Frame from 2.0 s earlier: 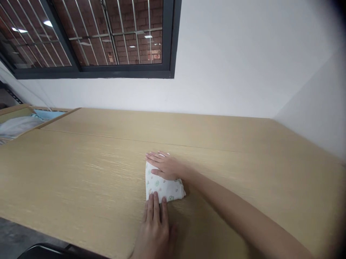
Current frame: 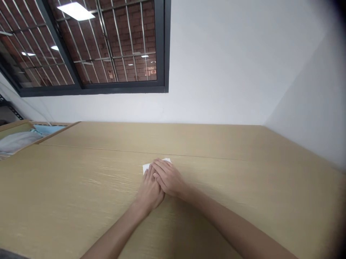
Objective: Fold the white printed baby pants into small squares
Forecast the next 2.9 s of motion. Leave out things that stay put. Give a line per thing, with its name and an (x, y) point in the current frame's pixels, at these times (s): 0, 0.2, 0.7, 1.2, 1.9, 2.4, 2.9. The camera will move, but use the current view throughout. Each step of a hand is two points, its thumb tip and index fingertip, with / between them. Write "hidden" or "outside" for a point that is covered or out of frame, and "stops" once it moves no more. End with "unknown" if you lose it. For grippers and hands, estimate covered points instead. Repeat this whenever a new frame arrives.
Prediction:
white printed baby pants: (156, 168) (155, 170) (157, 171) (160, 168) (164, 175) (161, 174) (164, 174)
left hand: (160, 182)/(162, 166) (158, 182)/(153, 166) (161, 179)/(155, 168) (148, 172)/(152, 168) (160, 180)/(162, 174) (172, 201)/(172, 191) (161, 181)/(162, 178)
right hand: (156, 175)/(151, 167) (157, 178)/(153, 165) (160, 180)/(158, 164) (168, 169)/(162, 160) (169, 156)/(167, 148) (162, 178)/(153, 171) (168, 167)/(165, 156)

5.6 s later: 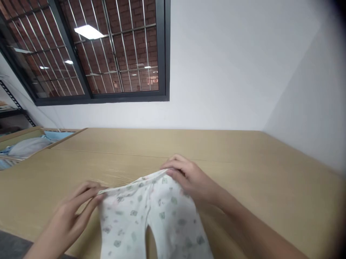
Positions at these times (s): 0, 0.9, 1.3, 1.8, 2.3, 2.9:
white printed baby pants: (150, 216) (166, 200) (165, 194) (163, 188) stops
left hand: (99, 200)/(102, 198) (148, 161)/(148, 162) (149, 156)/(149, 156) (147, 151)/(148, 151) stops
right hand: (168, 168)/(160, 171) (183, 161)/(178, 162) (181, 155)/(177, 156) (179, 153)/(177, 154) (177, 151)/(175, 151) (177, 151)/(175, 150)

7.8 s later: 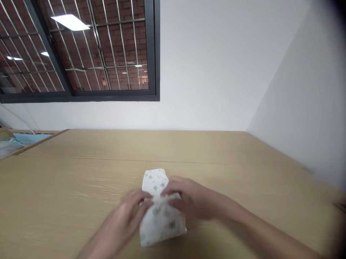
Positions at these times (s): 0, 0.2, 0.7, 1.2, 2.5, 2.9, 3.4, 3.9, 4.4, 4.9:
white printed baby pants: (161, 211) (159, 197) (157, 191) (157, 195) (156, 184) (156, 176) (155, 174) (153, 177) (156, 174) (153, 174)
left hand: (148, 202)/(152, 202) (149, 169)/(151, 172) (161, 230)/(159, 219) (164, 237)/(158, 219) unknown
right hand: (173, 203)/(165, 201) (162, 169)/(159, 167) (147, 211)/(137, 197) (147, 201)/(139, 188) (168, 182)/(165, 185) (163, 168)/(163, 170) (149, 179)/(145, 168) (159, 186)/(159, 168) (168, 177)/(159, 170) (158, 158)/(158, 157)

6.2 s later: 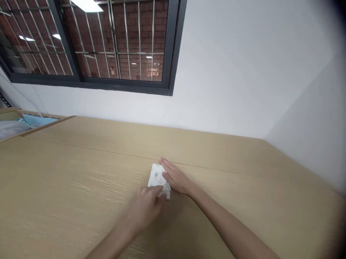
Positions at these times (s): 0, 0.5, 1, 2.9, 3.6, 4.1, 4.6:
white printed baby pants: (159, 181) (161, 181) (160, 182) hidden outside (161, 224) (159, 201)
left hand: (162, 194)/(164, 196) (151, 182)/(148, 185) (151, 182)/(149, 184) unknown
right hand: (164, 173)/(160, 161) (167, 170)/(164, 164) (166, 171)/(165, 169) unknown

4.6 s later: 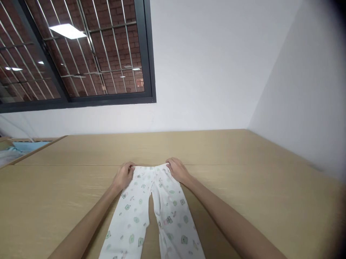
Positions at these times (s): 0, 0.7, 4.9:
white printed baby pants: (152, 205) (153, 199) (140, 217)
left hand: (133, 167)/(135, 167) (136, 161)/(137, 160) unknown
right hand: (168, 164)/(166, 164) (168, 157)/(166, 158) (133, 215)/(133, 205)

